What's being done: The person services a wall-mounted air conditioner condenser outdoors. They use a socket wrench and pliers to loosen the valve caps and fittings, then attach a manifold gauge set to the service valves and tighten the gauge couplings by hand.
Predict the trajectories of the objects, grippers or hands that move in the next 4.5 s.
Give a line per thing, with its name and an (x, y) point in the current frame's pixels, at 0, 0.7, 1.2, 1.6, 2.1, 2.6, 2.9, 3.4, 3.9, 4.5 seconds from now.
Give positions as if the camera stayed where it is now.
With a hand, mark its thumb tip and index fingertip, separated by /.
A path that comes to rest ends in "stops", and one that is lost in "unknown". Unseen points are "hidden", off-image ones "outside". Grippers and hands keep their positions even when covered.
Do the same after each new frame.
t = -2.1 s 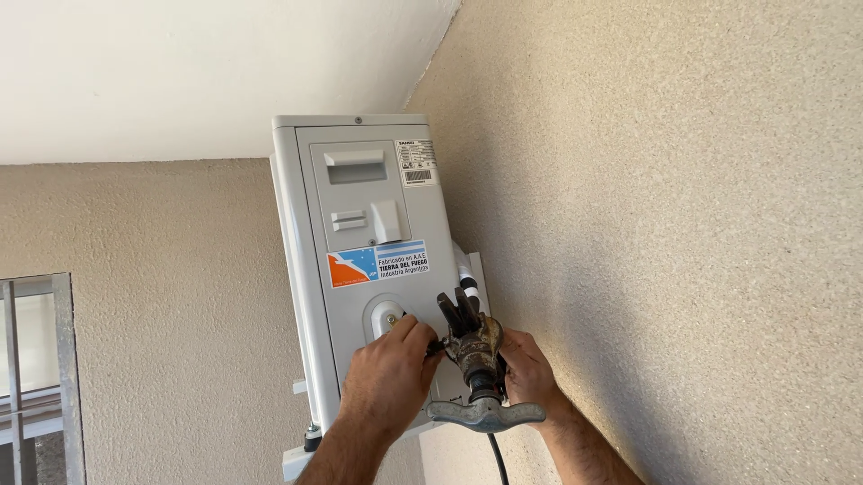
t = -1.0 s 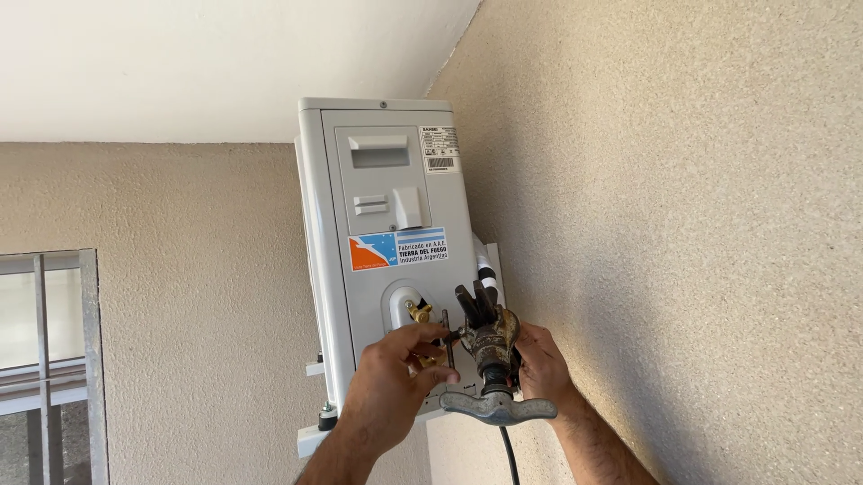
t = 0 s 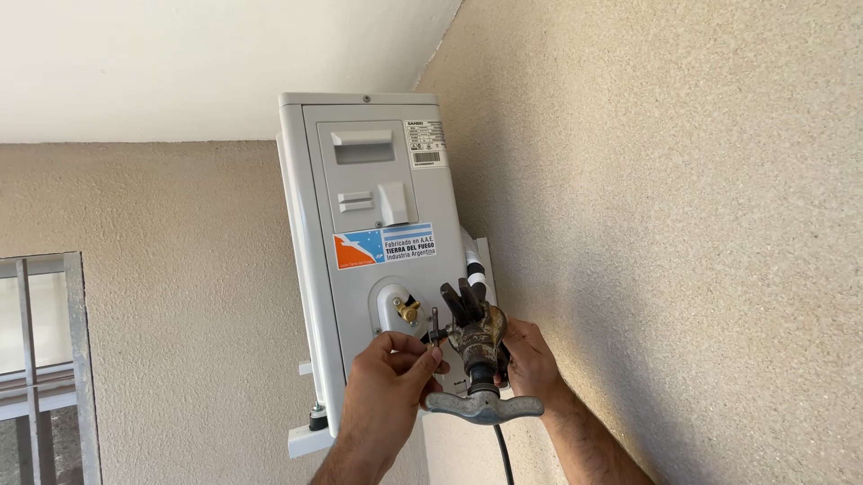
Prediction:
metal flaring tool with T-handle: (477, 348) (476, 350) (475, 347) (472, 342) (479, 340) (479, 337) (475, 326) (467, 335) (467, 331) (462, 326)
left hand: (433, 347)/(428, 358) (449, 375)/(431, 338) (461, 368)/(418, 283) (434, 376)/(420, 374) (451, 358)/(412, 338) (444, 347)/(406, 350) (446, 336)/(423, 355) (414, 335)/(431, 335) (433, 358)/(448, 365) (456, 355)/(455, 345)
right hand: (494, 339)/(474, 320) (503, 322)/(469, 318) (480, 355)/(482, 321) (495, 326)/(470, 338) (504, 310)/(469, 325) (503, 308)/(474, 330) (501, 302)/(474, 330) (496, 306)/(468, 338) (494, 303)/(463, 333) (481, 316)/(454, 322)

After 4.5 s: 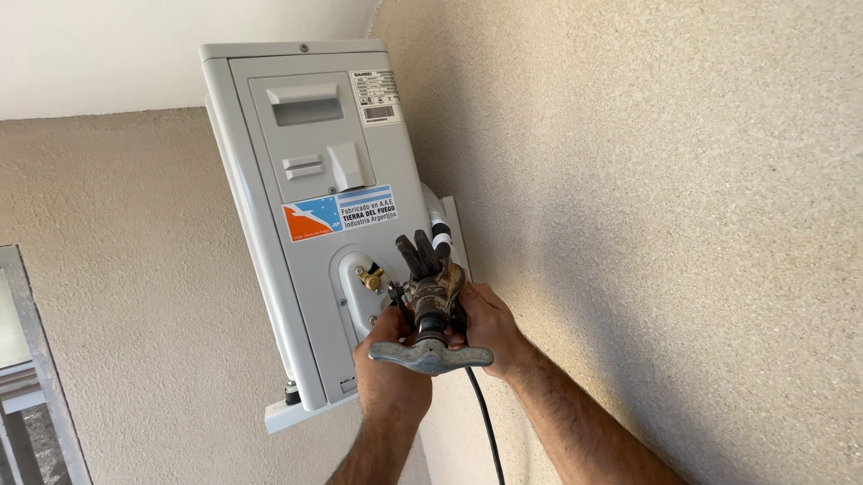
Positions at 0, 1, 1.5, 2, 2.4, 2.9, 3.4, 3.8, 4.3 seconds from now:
metal flaring tool with T-handle: (431, 299) (424, 307) (424, 307) (420, 306) (421, 305) (415, 295) (410, 293) (414, 264) (422, 219)
left hand: (427, 331)/(426, 320) (349, 350)/(357, 309) (376, 382)/(334, 343) (356, 363)/(315, 337) (424, 381)/(405, 328) (418, 370)/(387, 359) (409, 369)/(418, 317) (418, 289)/(390, 259) (411, 237)/(400, 224)
right hand: (450, 286)/(423, 296) (457, 271)/(438, 318) (459, 269)/(441, 315) (460, 270)/(438, 317) (456, 270)/(435, 317) (447, 275)/(431, 324) (453, 285)/(424, 305) (434, 281)/(423, 310) (477, 271)/(453, 254)

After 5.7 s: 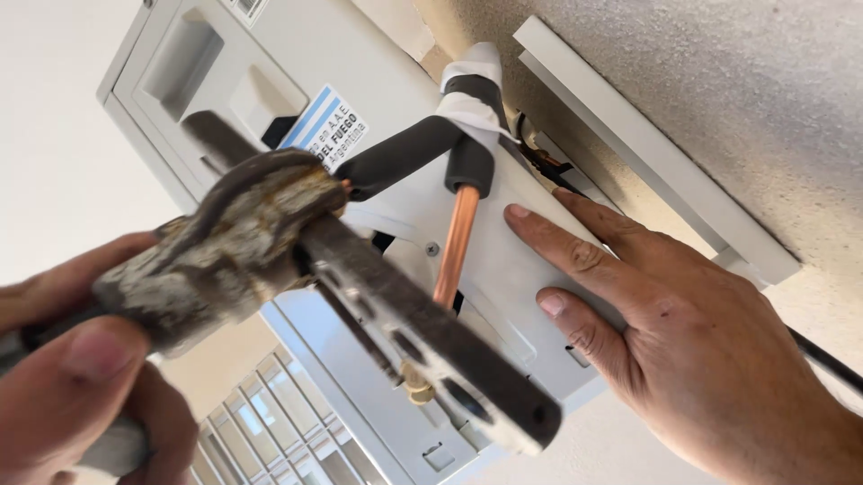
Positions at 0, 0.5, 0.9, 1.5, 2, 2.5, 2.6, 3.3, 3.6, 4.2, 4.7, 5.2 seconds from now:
metal flaring tool with T-handle: (249, 245) (267, 394) outside (156, 443) (208, 416) (168, 471) (165, 464) (214, 453) (211, 434) (250, 440) (245, 348) outside
left hand: (135, 321)/(167, 269) outside outside outside outside outside outside outside outside outside outside outside
right hand: (537, 317)/(506, 225) (480, 370)/(479, 350) outside (221, 459)/(322, 483) (248, 441)/outside (199, 484)/outside (220, 476)/outside (281, 455)/outside (298, 431)/(351, 483) (274, 461)/outside (260, 427)/outside (245, 481)/outside

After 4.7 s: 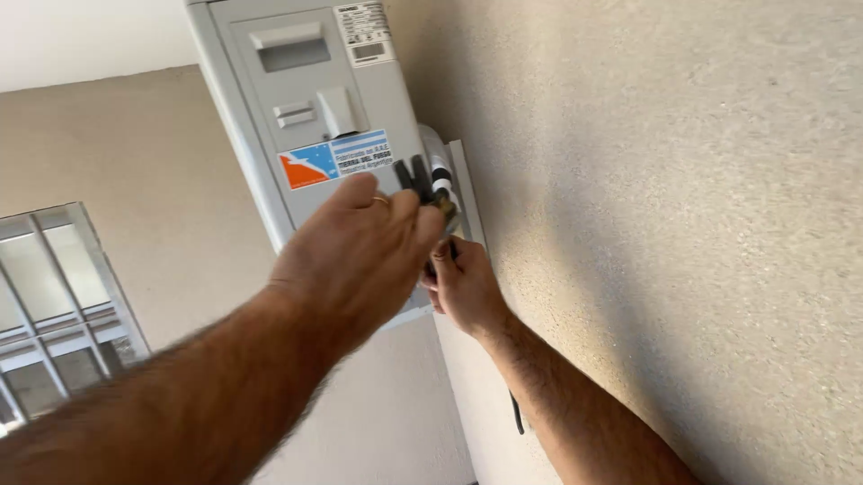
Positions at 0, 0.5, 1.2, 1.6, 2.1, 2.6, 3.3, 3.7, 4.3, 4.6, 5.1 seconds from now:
metal flaring tool with T-handle: (438, 213) (389, 244) (400, 245) (399, 242) (401, 238) (405, 237) (389, 248) (405, 241) (394, 253) (405, 238) (404, 244)
left hand: (377, 308)/(361, 267) (367, 257)/(420, 298) (397, 268)/(384, 282) (394, 324)/(349, 270) (386, 248)/(405, 288) (393, 331)/(329, 320) (352, 256)/(384, 287) (410, 275)/(375, 285) (371, 289)/(429, 354) (365, 249)/(413, 282) (397, 278)/(374, 257)
right hand: (424, 240)/(425, 283) (408, 258)/(412, 292) (419, 250)/(410, 288) (413, 254)/(415, 294) (409, 255)/(413, 292) (413, 249)/(413, 289) (401, 262)/(409, 293) (414, 259)/(408, 285) (413, 260)/(420, 298) (414, 255)/(412, 284) (416, 251)/(415, 287)

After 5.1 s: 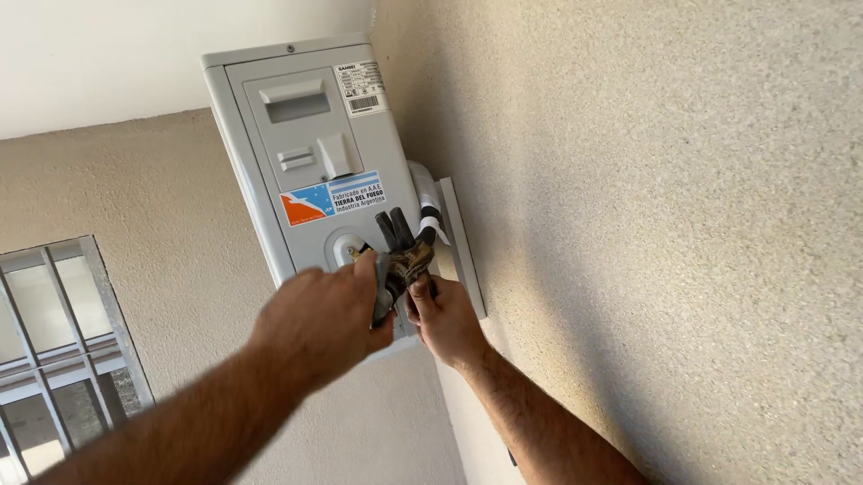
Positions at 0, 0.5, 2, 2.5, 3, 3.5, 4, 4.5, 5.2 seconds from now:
metal flaring tool with T-handle: (405, 267) (402, 271) hidden hidden hidden (458, 248) (465, 241) (452, 245) (438, 261)
left hand: (394, 298)/(375, 278) (364, 304)/(358, 314) (392, 303)/(385, 281) (264, 409)/(257, 374) (294, 407)/(294, 351) (440, 353)/(462, 314) (465, 264)/(400, 257) (438, 344)/(457, 260) (453, 304)/(351, 223)

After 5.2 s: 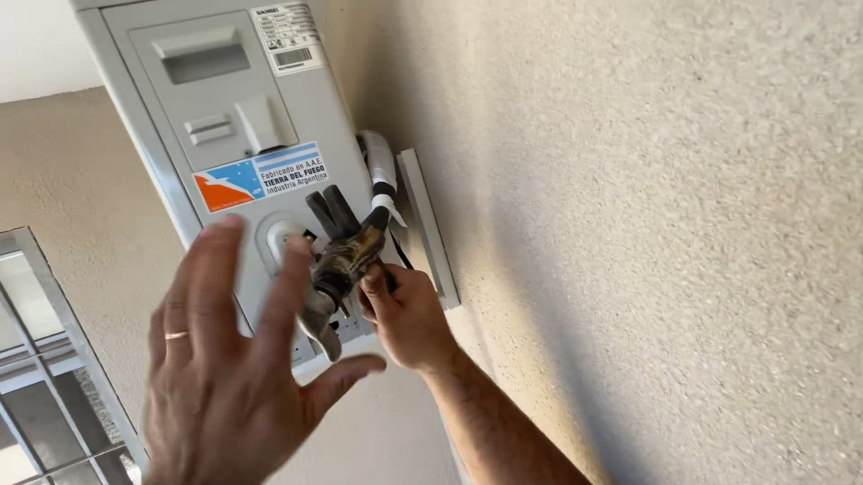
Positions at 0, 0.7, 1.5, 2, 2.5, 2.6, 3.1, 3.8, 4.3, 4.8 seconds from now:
metal flaring tool with T-handle: (344, 264) (349, 254) (331, 261) (343, 252) (325, 270) (298, 256) (318, 258) (324, 260) (314, 269) (295, 279)
left hand: (340, 321)/(205, 230) (321, 332)/(299, 304) (320, 333)/(272, 290) (280, 278)/(339, 357) (319, 275)/(360, 325) (365, 309)/(343, 301) (372, 347)/(274, 283) (370, 332)/(282, 221) (375, 346)/(265, 211) (378, 378)/(276, 247)
right hand: (367, 272)/(373, 313) (370, 268)/(375, 307) (366, 263)/(363, 296) (365, 256)/(365, 288) (351, 264)/(342, 300) (347, 265)/(333, 300) (359, 267)/(351, 293) (347, 270)/(338, 300) (335, 283)/(332, 301) (333, 279)/(341, 309)

